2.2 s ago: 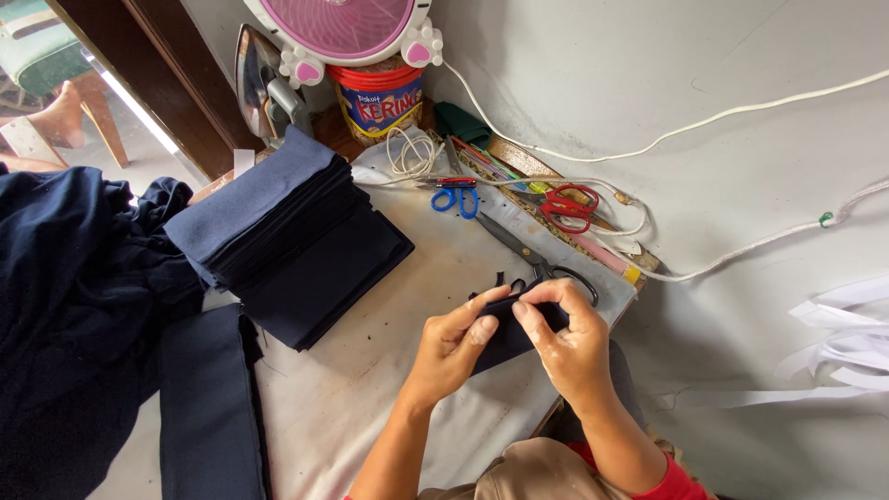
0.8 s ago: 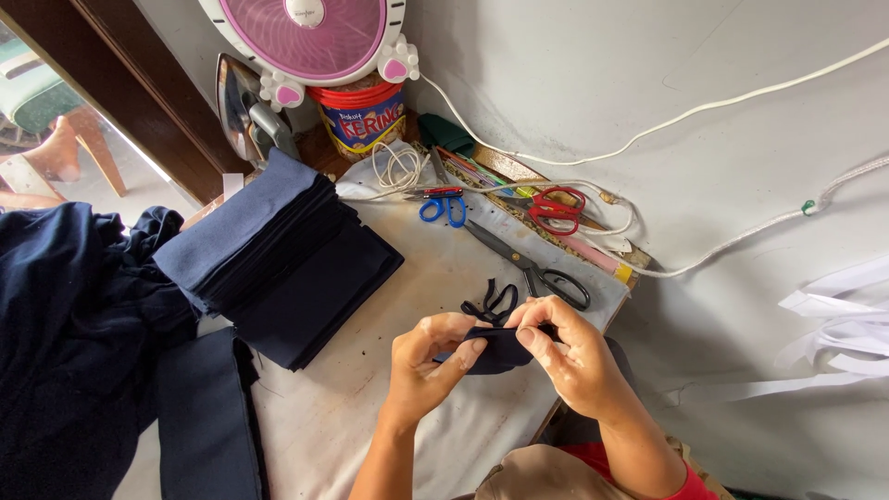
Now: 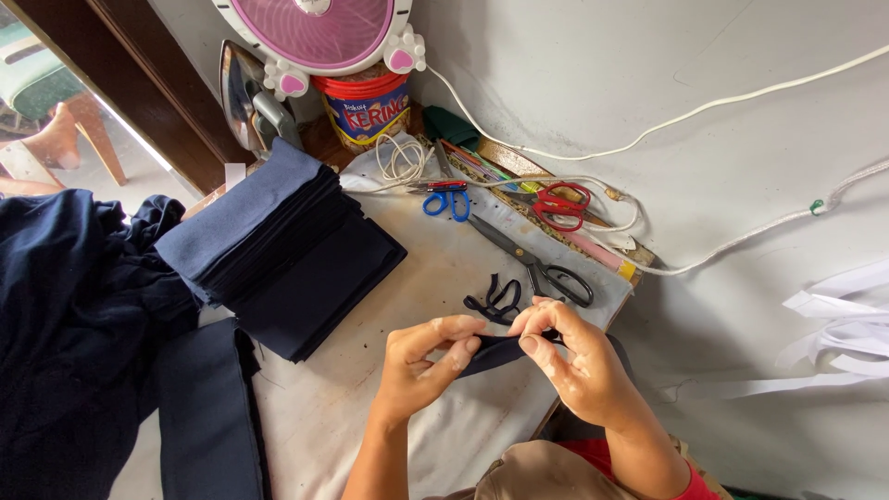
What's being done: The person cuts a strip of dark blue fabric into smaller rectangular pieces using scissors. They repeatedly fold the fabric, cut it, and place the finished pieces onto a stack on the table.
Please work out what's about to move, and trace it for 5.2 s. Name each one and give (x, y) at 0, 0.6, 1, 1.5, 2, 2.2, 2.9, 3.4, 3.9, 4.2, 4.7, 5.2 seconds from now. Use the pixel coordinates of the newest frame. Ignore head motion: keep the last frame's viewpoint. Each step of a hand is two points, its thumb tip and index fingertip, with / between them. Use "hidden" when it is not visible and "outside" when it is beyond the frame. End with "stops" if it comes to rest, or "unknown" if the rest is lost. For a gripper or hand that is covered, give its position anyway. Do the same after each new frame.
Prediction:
small navy fabric rectangle: (495, 351) (493, 349) (494, 346) (488, 347) (461, 349) (470, 356) (475, 352) (475, 361) (485, 365) (436, 345) (413, 320) (474, 370)
left hand: (472, 340)/(480, 328) (490, 360)/(489, 334) (480, 341)/(478, 306) (485, 329)/(491, 327) (454, 302)/(461, 300) (463, 317)/(473, 311) (485, 341)/(480, 332) (448, 349)/(452, 343) (482, 364)/(486, 349) (382, 306)/(383, 299) (319, 293)/(319, 290) (488, 346)/(481, 325)
right hand: (528, 338)/(533, 346) (531, 332)/(535, 344) (502, 340)/(498, 330) (518, 328)/(516, 333) (494, 328)/(487, 328) (488, 322)/(488, 326) (495, 327)/(499, 327) (515, 349)/(518, 357) (502, 356)/(506, 348) (474, 370)/(458, 358) (499, 328)/(501, 305) (486, 332)/(473, 328)

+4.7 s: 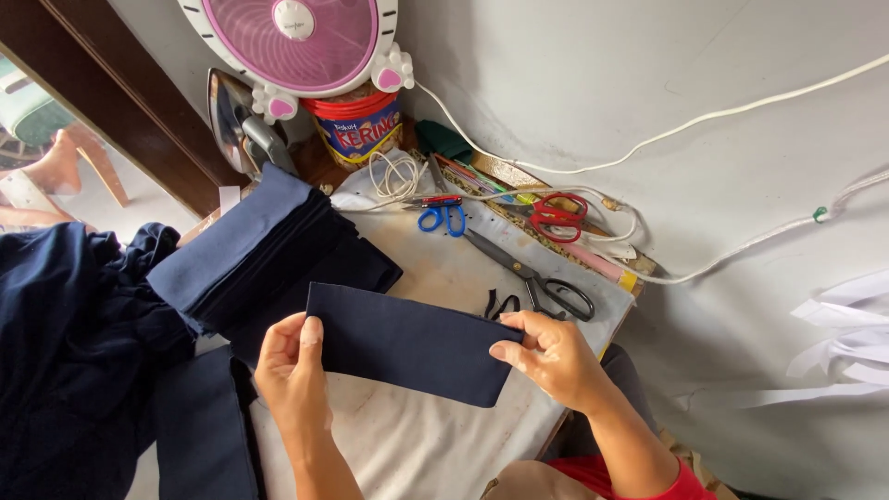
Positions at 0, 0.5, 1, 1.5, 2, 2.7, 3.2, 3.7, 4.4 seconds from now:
small navy fabric rectangle: (410, 344) (476, 395) (433, 360) (449, 366) (465, 370) (466, 381) (466, 385) (466, 387) (466, 375)
large black tailor's scissors: (528, 275) (528, 275) (528, 275) (528, 275) (543, 317) (531, 367) (533, 372) (533, 375) (523, 269)
bunch of thin dark fabric trimmings: (501, 304) (501, 304) (488, 318) hidden hidden hidden hidden hidden hidden
left hand: (312, 321)/(313, 317) (486, 372)/(479, 348) (435, 317)/(429, 316) (463, 325)/(457, 319) (478, 330)/(475, 323) (479, 346)/(484, 341) (481, 352)/(486, 346) (486, 352)/(488, 346) (476, 348)/(479, 335)
right hand: (497, 349)/(499, 324) (484, 354)/(472, 349) (500, 337)/(502, 303) (598, 335)/(593, 332) (568, 348)/(568, 354) (536, 447)/(564, 394) (539, 461)/(567, 403) (538, 452)/(576, 420) (523, 327)/(513, 307)

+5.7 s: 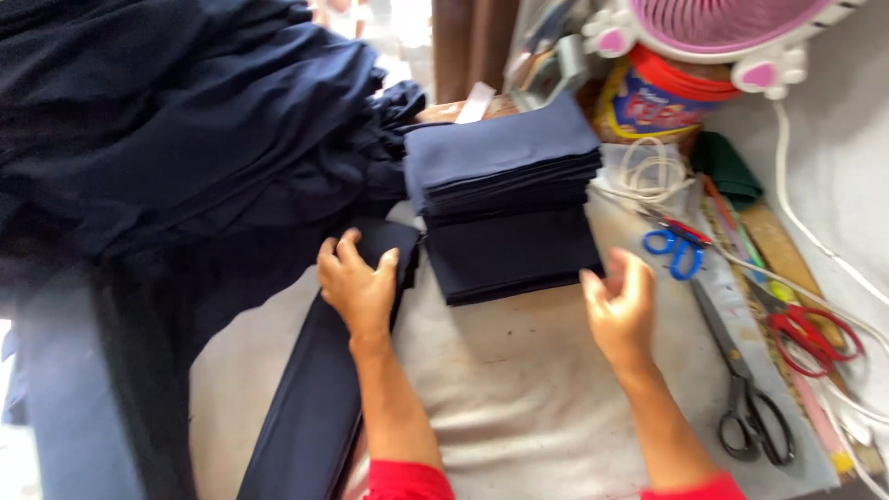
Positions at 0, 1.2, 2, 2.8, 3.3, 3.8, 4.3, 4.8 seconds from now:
large black tailor's scissors: (735, 365) (735, 365) (735, 365) (735, 365) (729, 367) (686, 470) outside outside
long navy fabric strip: (322, 375) (320, 432) outside (689, 323) (672, 308) (663, 304) (684, 309) (682, 309)
left hand: (394, 256)/(355, 235) (349, 250)/(348, 246) outside (641, 382)/(609, 341) (642, 422)/(642, 390) (640, 401)/(633, 368) (651, 406)/(651, 360) (652, 416)/(661, 374)
right hand: (584, 273)/(615, 254) outside/(772, 492) outside (655, 441)/(648, 413) (725, 421)/(749, 407) outside outside outside

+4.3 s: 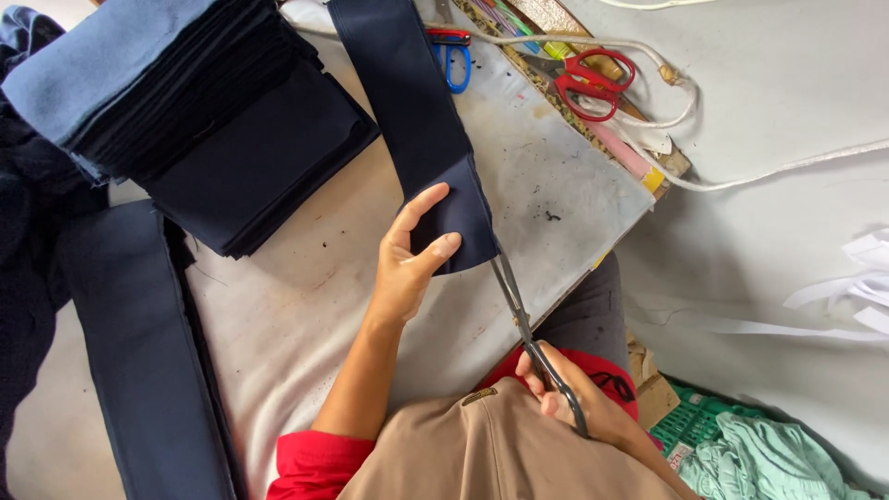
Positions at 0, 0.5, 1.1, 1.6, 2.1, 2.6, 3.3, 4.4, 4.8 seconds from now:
large black tailor's scissors: (524, 328) (522, 315) (526, 311) (524, 310) (526, 304) (527, 303) (523, 292) stops
long navy fabric strip: (420, 122) (423, 124) (425, 120) (422, 121) (428, 125) (431, 128) stops
left hand: (455, 236)/(445, 191) (464, 243)/(460, 198) (466, 243)/(462, 198) (463, 240)/(458, 192) (473, 249)/(469, 194) (472, 250)/(462, 192) (479, 250)/(459, 186) (476, 251)/(457, 183) (454, 227)/(455, 209)
right hand: (544, 400)/(522, 380) (537, 372)/(513, 361) (534, 368)/(532, 376) (522, 359)/(550, 388) (527, 346)/(518, 360) (517, 340)/(525, 362) (525, 328)/(507, 348) (508, 318)/(510, 349) (509, 331)/(524, 358)

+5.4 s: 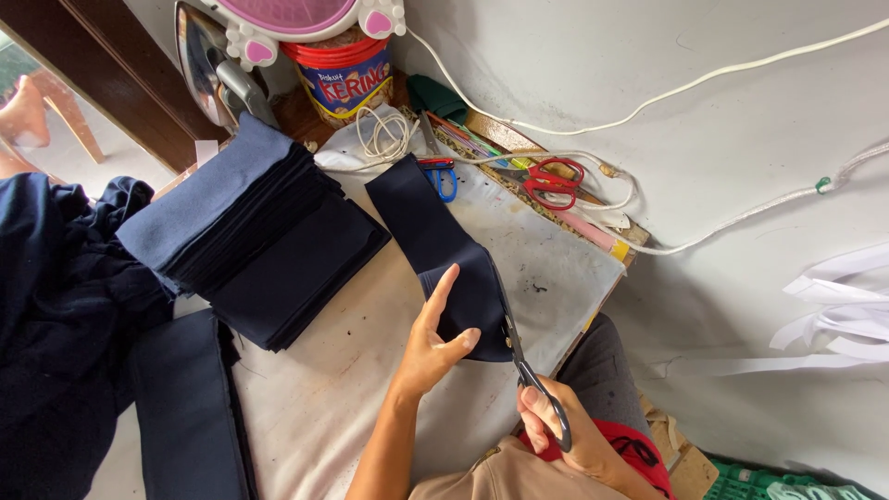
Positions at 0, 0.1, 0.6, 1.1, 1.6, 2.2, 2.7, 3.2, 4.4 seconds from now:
long navy fabric strip: (447, 258) (447, 258) (443, 260) (445, 267) (448, 268) (447, 268) (446, 266) (456, 273) (462, 289)
left hand: (471, 332)/(456, 269) (471, 332)/(456, 269) (454, 305)/(447, 275) (466, 325)/(447, 266) (470, 331)/(456, 269) (469, 329)/(454, 269) (470, 324)/(448, 268) (475, 331)/(456, 269) (466, 332)/(456, 270)
right hand: (521, 388)/(528, 419) (518, 388)/(529, 418) (512, 400)/(527, 426) (520, 394)/(513, 415) (523, 387)/(516, 413) (510, 389)/(521, 416) (517, 388)/(514, 414) (518, 371)/(517, 402) (519, 382)/(513, 409)

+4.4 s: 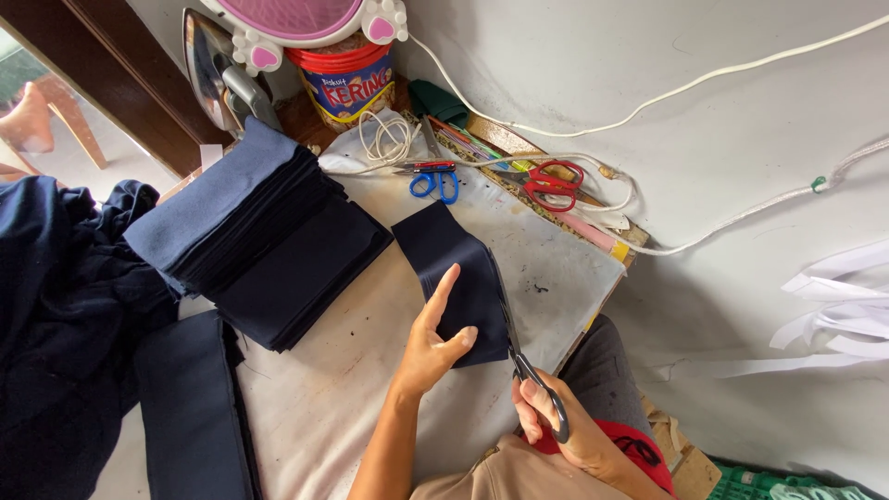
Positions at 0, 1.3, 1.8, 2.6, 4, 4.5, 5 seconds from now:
long navy fabric strip: (464, 287) (466, 307) (466, 308) (475, 319) (465, 321) stops
left hand: (468, 330)/(458, 269) (467, 327)/(450, 266) (466, 325)/(449, 266) (476, 334)/(457, 266) (470, 320)/(442, 263) stops
right hand: (521, 380)/(515, 407) (520, 383)/(513, 410) (508, 385)/(523, 412) (525, 376)/(517, 405) (524, 405)/(523, 422) (518, 399)/(518, 417) (521, 390)/(523, 415)

